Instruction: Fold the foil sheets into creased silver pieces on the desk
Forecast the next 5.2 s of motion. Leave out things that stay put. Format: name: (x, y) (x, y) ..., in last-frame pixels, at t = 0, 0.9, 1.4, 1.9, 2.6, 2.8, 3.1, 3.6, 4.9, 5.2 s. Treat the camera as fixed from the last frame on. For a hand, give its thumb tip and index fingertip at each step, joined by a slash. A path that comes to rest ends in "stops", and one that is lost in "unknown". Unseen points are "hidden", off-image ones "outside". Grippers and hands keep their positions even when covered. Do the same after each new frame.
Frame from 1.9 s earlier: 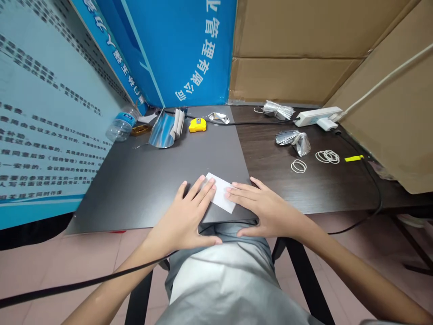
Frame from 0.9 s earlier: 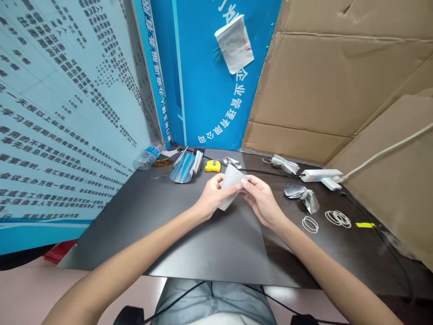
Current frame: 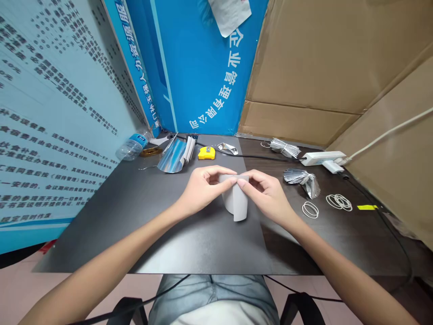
right hand: (238, 182)/(236, 186) (236, 181)/(241, 189) (236, 181)/(245, 191) (240, 177)/(239, 178) (241, 177)/(239, 180) stops

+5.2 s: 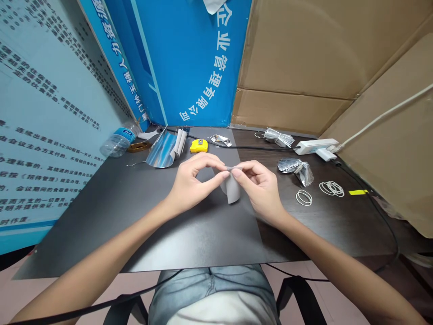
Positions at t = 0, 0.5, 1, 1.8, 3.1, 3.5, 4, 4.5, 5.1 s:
white-backed foil sheet: (231, 186) (232, 188) (232, 188) (226, 201) (232, 205) (233, 206) (233, 205) (232, 205) (229, 204)
left hand: (229, 174)/(227, 174) (231, 174)/(226, 172) (230, 174)/(229, 172) (230, 179)/(223, 180) (209, 192)/(217, 194) (209, 195)/(218, 196) (210, 196)/(221, 196) (212, 199)/(222, 195) (213, 201)/(220, 195)
right hand: (234, 170)/(234, 173) (234, 171)/(234, 174) (234, 172)/(234, 173) (227, 177)/(227, 177) (227, 185)/(224, 188) (227, 185)/(224, 188) (226, 185)/(225, 185) (225, 192)/(223, 187) (231, 200)/(221, 194)

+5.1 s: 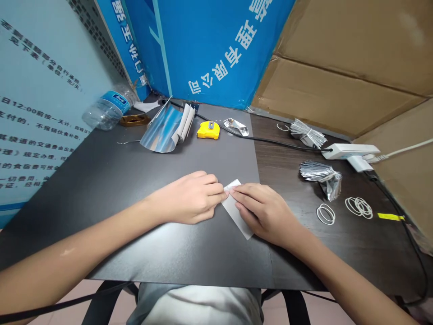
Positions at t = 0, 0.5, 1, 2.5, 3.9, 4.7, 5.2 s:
left hand: (219, 204)/(228, 197) (218, 204)/(230, 200) (216, 205)/(229, 201) (220, 220)/(231, 205) (213, 198)/(221, 199) (220, 199)/(219, 195) (220, 199)/(216, 197)
right hand: (240, 205)/(229, 196) (243, 205)/(228, 195) (243, 204)/(228, 195) (236, 196)/(230, 196) (237, 195)/(228, 194) (241, 189)/(241, 179) (242, 187)/(238, 182)

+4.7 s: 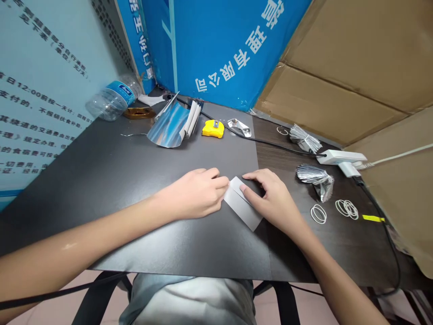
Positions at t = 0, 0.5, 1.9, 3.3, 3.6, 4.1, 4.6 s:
left hand: (223, 195)/(221, 191) (222, 195)/(219, 193) (222, 196)/(217, 195) (221, 194)/(226, 186) (225, 208)/(237, 189) (226, 216)/(236, 188) (225, 217)/(237, 188)
right hand: (243, 186)/(243, 178) (243, 185)/(239, 180) (239, 180)/(239, 177) (243, 184)/(236, 187) (248, 185)/(237, 186) (253, 206)/(236, 199) (250, 205)/(233, 198)

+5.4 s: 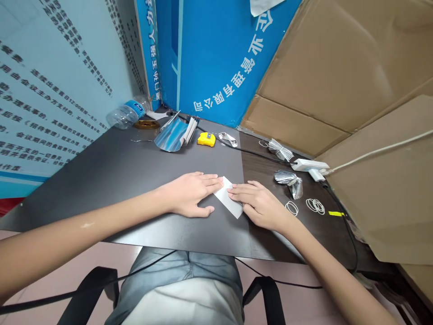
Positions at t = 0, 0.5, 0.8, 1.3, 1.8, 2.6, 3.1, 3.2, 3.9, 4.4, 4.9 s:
white-backed foil sheet: (228, 197) (231, 196) (232, 196) (231, 199) (239, 194) (226, 179) (229, 175) (227, 178) (232, 185) stops
left hand: (212, 209)/(225, 186) (211, 208)/(225, 187) (212, 207)/(225, 187) (237, 195)/(240, 186) (250, 197)/(240, 190) (233, 172)/(226, 176) (232, 175)/(228, 177) (233, 173)/(234, 166) (237, 174)/(235, 173) stops
right hand: (245, 202)/(228, 199) (256, 216)/(237, 207) (260, 222)/(241, 212) (253, 219)/(244, 215) (258, 191)/(257, 180) (237, 169)/(235, 171) (241, 171)/(240, 173) (241, 174)/(239, 175) (239, 177)/(238, 175) (240, 177)/(238, 176) (245, 177)/(242, 175)

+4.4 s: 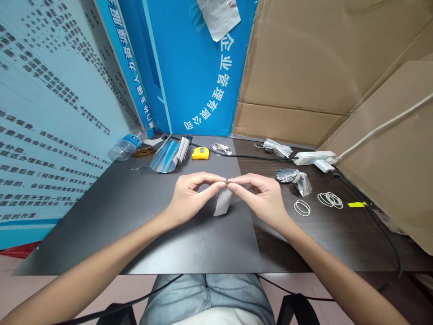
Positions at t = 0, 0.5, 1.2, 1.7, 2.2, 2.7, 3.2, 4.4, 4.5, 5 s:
white-backed foil sheet: (223, 199) (224, 199) (229, 190) (226, 183) (229, 181) (226, 180) (226, 182) (226, 197) (226, 199) (227, 195)
left hand: (225, 185)/(224, 183) (225, 185)/(224, 184) (228, 185)/(226, 174) (221, 187)/(226, 177) (219, 182)/(223, 175) (217, 176)/(216, 172) (215, 174)/(215, 171) (226, 182)/(225, 178) (227, 184)/(226, 179) (225, 185)/(225, 183)
right hand: (229, 186)/(228, 185) (232, 186)/(231, 184) (238, 170)/(238, 172) (241, 171)/(241, 170) (244, 171)/(244, 168) (242, 172)/(243, 169) (241, 172)/(242, 170) (231, 183)/(233, 183) stops

